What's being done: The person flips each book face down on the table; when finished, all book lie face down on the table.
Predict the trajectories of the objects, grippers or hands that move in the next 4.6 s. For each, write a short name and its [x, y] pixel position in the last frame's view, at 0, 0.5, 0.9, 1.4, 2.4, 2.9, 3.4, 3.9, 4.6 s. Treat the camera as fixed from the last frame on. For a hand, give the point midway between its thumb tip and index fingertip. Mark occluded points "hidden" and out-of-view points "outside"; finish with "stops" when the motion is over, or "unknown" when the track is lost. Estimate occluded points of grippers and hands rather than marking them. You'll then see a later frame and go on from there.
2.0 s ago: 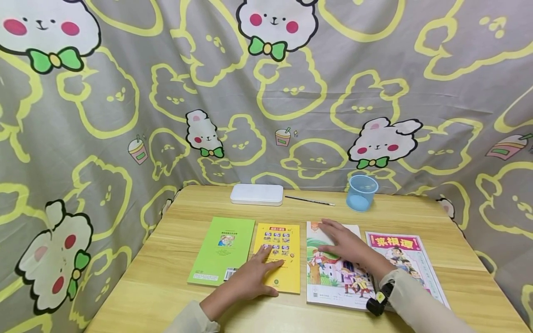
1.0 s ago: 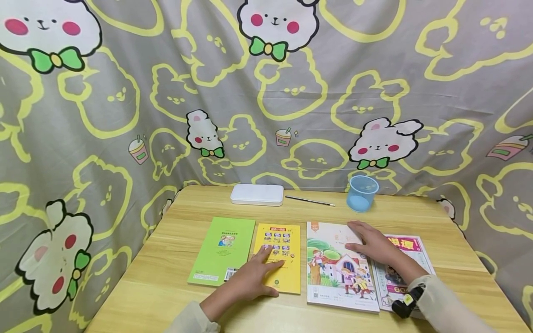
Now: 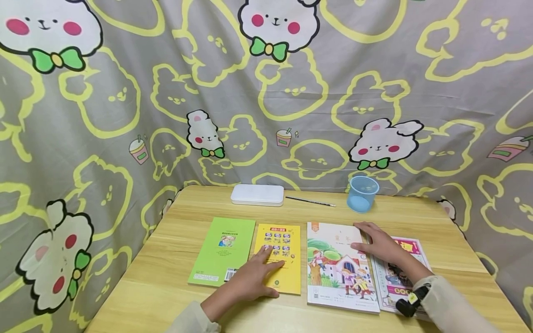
left hand: [283, 282] [289, 282] [302, 283] [313, 284] unknown

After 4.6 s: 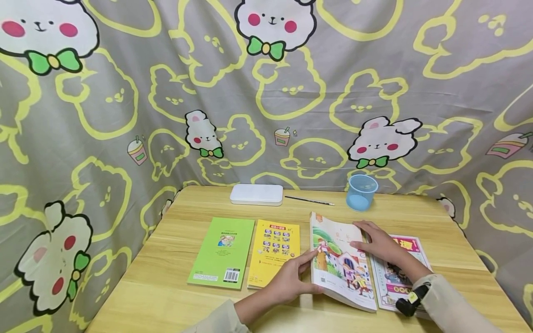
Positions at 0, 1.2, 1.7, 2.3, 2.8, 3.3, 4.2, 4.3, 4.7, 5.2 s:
white book with colorful illustrated cover: [341, 260] [341, 261] [334, 257] [323, 251] [316, 249] [320, 249] [324, 253] [325, 253] [326, 254] [331, 260]
left hand: [323, 272] [327, 272] [331, 267] [329, 264] [329, 264] [331, 259] [337, 269] [338, 270] [339, 276] [339, 295]
right hand: [354, 234] [327, 224] [322, 209] [319, 203] [319, 202] [324, 203] [328, 209] [328, 209] [332, 212] [339, 217]

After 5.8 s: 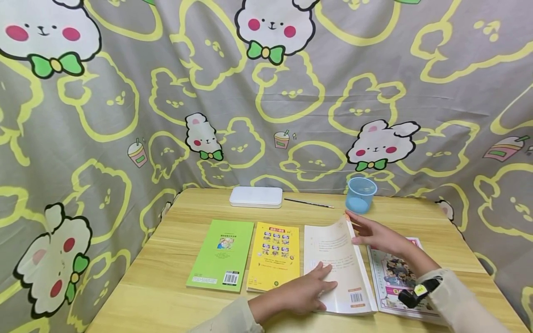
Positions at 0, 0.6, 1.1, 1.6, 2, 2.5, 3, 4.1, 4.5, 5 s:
right hand: [350, 225] [358, 231] [362, 235] [360, 241] [357, 243] [357, 242] [358, 242] [387, 243] [398, 245] [409, 246]

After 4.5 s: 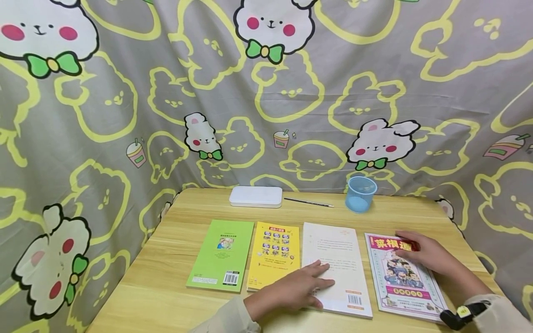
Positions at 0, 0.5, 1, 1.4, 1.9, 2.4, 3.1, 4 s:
right hand: [398, 244] [410, 245] stops

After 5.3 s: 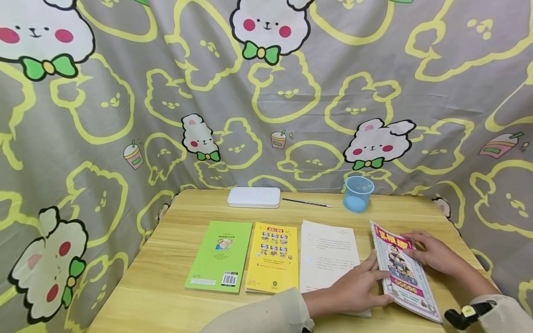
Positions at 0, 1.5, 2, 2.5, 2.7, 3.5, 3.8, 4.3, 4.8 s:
pale book with pink title banner: [403, 270] [394, 262] [383, 260] [383, 260] [384, 260] [386, 261] [389, 261] [395, 261] [401, 263]
left hand: [397, 289] [412, 286] [412, 285] [413, 287] [414, 288] [401, 280] [399, 283] [402, 286] [409, 289]
right hand: [405, 244] [388, 217] [389, 216] [391, 216] [393, 217] [396, 217] [397, 218] [403, 219] [412, 222]

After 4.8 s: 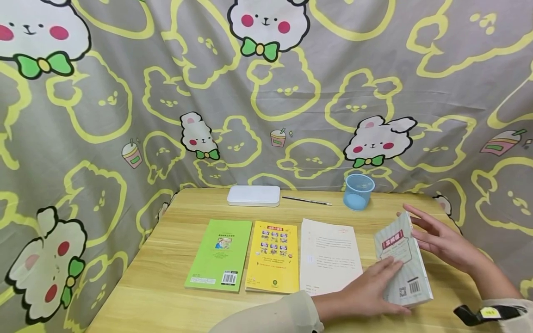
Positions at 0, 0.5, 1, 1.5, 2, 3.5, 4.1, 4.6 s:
pale book with pink title banner: [401, 262] [405, 264] [406, 266] [404, 268] [401, 270] stops
left hand: [410, 288] [414, 292] [412, 296] [404, 305] [400, 305] stops
right hand: [413, 220] [421, 224] [422, 226] [420, 230] [416, 232] [411, 242] stops

